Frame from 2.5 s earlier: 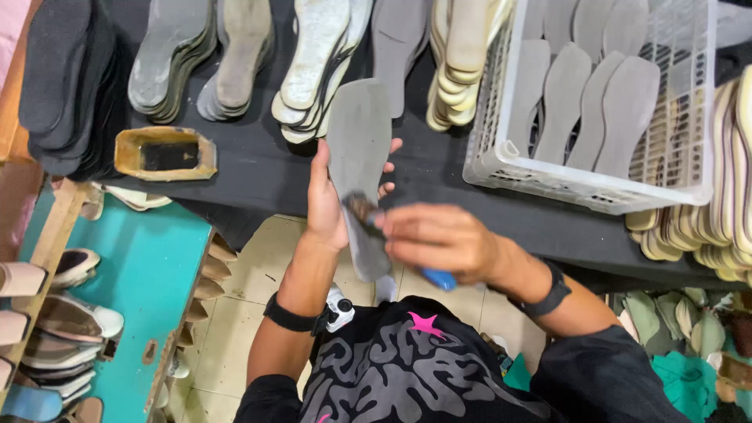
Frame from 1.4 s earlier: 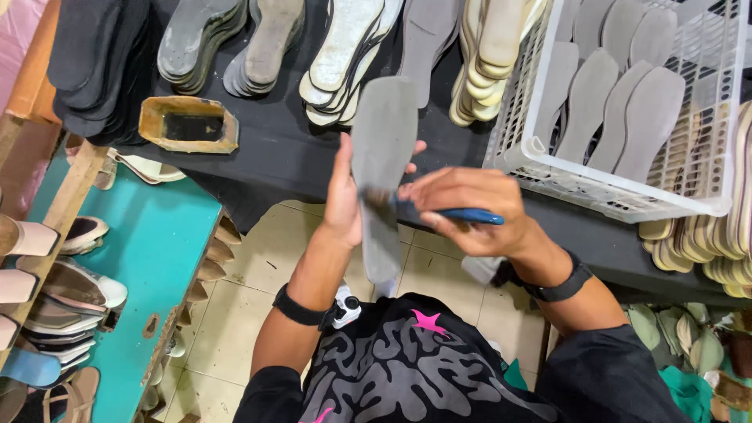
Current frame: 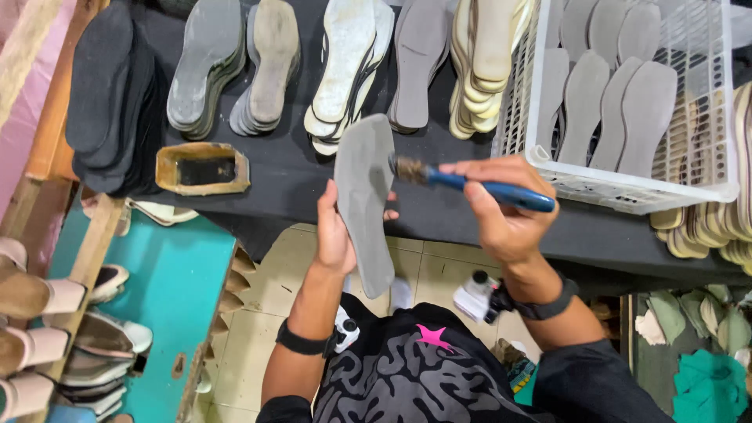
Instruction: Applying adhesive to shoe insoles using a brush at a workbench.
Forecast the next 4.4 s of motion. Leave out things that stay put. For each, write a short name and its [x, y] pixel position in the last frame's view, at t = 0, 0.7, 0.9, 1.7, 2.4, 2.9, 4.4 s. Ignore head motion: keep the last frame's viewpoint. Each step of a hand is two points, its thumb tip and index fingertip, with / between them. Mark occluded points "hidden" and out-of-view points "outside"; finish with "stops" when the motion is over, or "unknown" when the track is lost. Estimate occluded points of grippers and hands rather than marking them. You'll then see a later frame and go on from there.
grey insole: [364, 202] [300, 183] [306, 188] [287, 174] [279, 177] [276, 183] [357, 209]
blue-handled brush: [470, 184] [331, 150] [300, 136] [276, 168] [300, 156] [271, 164] [384, 195]
left hand: [327, 180]/[375, 168] [269, 168]/[318, 170] [277, 168]/[318, 168] [252, 145]/[301, 156] [243, 135]/[302, 147] [252, 132]/[299, 148] [333, 160]/[378, 177]
right hand: [472, 182]/[473, 175] [330, 147]/[329, 143] [299, 136]/[297, 128] [275, 170]/[271, 162] [301, 158]/[296, 151] [271, 169]/[265, 164] [381, 208]/[378, 199]

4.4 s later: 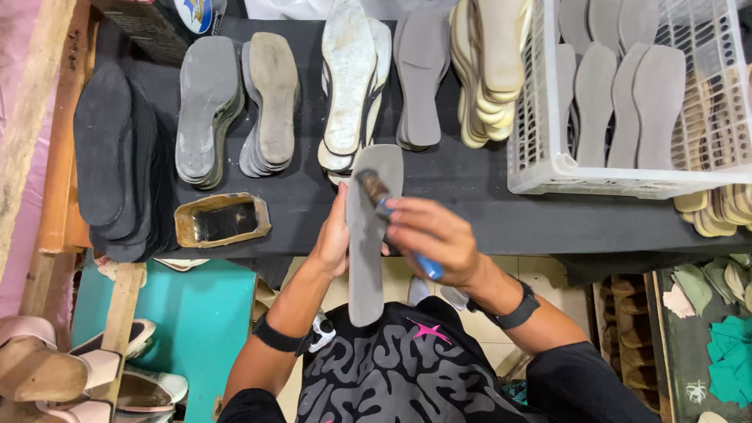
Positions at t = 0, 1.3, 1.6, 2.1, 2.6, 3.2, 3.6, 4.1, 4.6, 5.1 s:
grey insole: [369, 230] [450, 263] [447, 245] [471, 256] [473, 246] [494, 235] [493, 219] [494, 219] [508, 221] [492, 207]
blue-handled brush: [399, 223] [555, 238] [531, 304] [567, 235] [588, 226] [606, 226] [571, 263] [582, 236] [632, 218] [566, 298]
left hand: [338, 185]/[385, 193] [422, 226]/[460, 224] [420, 212]/[451, 210] [452, 218]/[477, 217] [455, 209]/[480, 211] [482, 189]/[505, 194] [481, 173]/[502, 180] [484, 171]/[512, 182] [498, 177]/[521, 185] [472, 167]/[501, 168]
right hand: [398, 236]/[394, 229] [546, 241]/[553, 232] [522, 314]/[525, 308] [555, 243]/[565, 236] [580, 227]/[585, 222] [594, 227]/[607, 226] [566, 268]/[569, 262] [569, 249]/[581, 241] [623, 216]/[630, 213] [557, 305]/[564, 300]

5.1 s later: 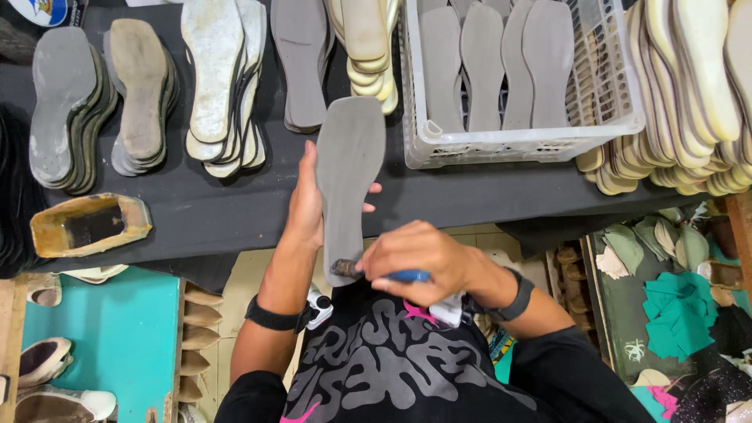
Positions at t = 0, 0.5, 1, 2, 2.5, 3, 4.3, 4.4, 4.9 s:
grey insole: [345, 186] [346, 202] [282, 215] [76, 196] [82, 217] [79, 202] [144, 237] [144, 239] [176, 229]
blue-handled brush: [381, 273] [370, 220] [309, 225] [72, 327] [53, 239] [87, 323] [106, 262] [126, 246] [178, 238]
left hand: [305, 145]/[358, 145] [307, 159]/[357, 160] [230, 182]/[291, 176] outside/[85, 158] [8, 189]/[105, 173] outside/[97, 164] [95, 195]/[164, 201] [97, 194]/[169, 199] [129, 181]/[199, 188]
right hand: [374, 281]/[376, 275] [371, 229]/[365, 224] [305, 233]/[302, 230] [80, 343]/[59, 337] [49, 249]/[48, 244] [88, 337]/[77, 336] [107, 271]/[98, 266] [130, 249]/[120, 246] [180, 248]/[167, 245]

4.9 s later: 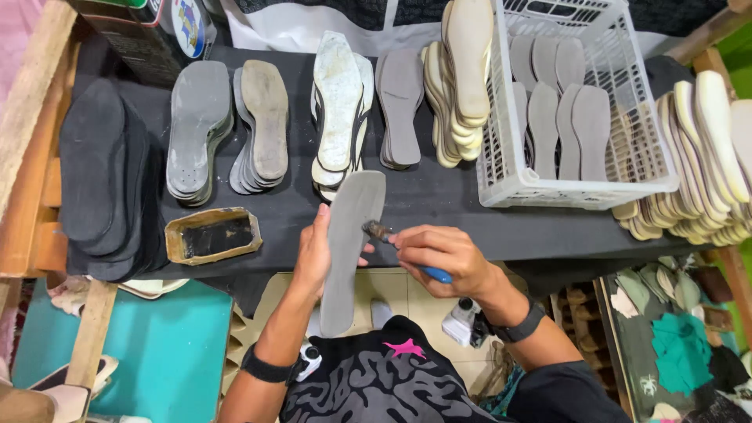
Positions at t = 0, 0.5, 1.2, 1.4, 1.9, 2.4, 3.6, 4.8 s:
grey insole: [345, 249] [423, 245] [448, 249] [442, 257] [419, 284] [356, 288] [160, 320] [409, 212]
blue-handled brush: [408, 251] [467, 204] [492, 215] [475, 223] [463, 227] [403, 284] [244, 229] [239, 243]
left hand: [321, 204]/[360, 214] [390, 206]/[421, 217] [407, 216]/[435, 221] [400, 226]/[431, 227] [379, 251]/[409, 248] [313, 259]/[352, 246] [111, 314]/[170, 281] [370, 178]/[411, 184]
right hand: [402, 260]/[404, 256] [475, 207]/[480, 200] [505, 213]/[514, 207] [488, 223]/[496, 219] [470, 228]/[473, 223] [401, 296]/[403, 292] [223, 257]/[201, 250] [464, 229]/[457, 224]

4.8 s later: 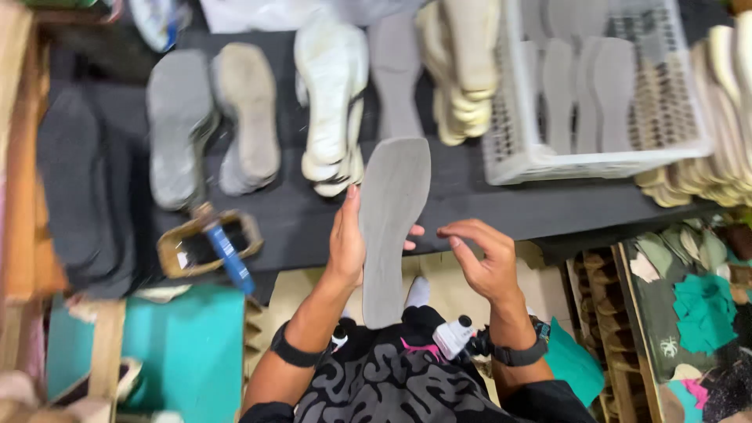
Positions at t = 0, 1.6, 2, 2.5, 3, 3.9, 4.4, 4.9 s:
grey insole: [389, 228] outside [516, 45] [499, 50] [501, 46] [507, 38] [507, 38] hidden
left hand: [349, 187]/[397, 188] [493, 108]/[504, 118] [488, 94]/[499, 104] [489, 87]/[497, 96] [487, 86]/[497, 93] [491, 94]/[499, 98] [368, 204]/[380, 194] [209, 282]/[232, 270]
right hand: [455, 237]/[448, 231] outside outside [513, 9]/[512, 8] [518, 13]/[520, 4] outside outside [443, 111]/[439, 106]

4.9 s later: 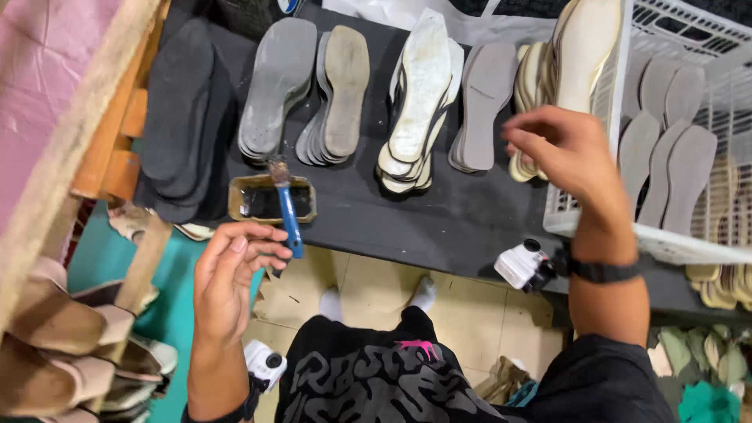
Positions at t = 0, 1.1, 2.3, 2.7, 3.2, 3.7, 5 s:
blue-handled brush: [287, 210] [287, 210] [274, 207] [289, 206] [269, 226] [275, 222] [299, 214]
grey insole with a line mark: [484, 105] [457, 106] [196, 288] [198, 289] [198, 283] [193, 276] [211, 257]
left hand: [240, 241]/[263, 235] [219, 242]/[240, 240] [171, 273]/[220, 249] [164, 275]/[223, 250] [153, 270]/[223, 244] [144, 265]/[217, 238] [170, 239]/[235, 221]
right hand: [517, 137]/[512, 132] [446, 174]/[473, 155] [299, 247]/[258, 226] [282, 226]/[274, 215] [261, 239]/[256, 230] [265, 234]/[261, 227] [292, 221]/[291, 213]

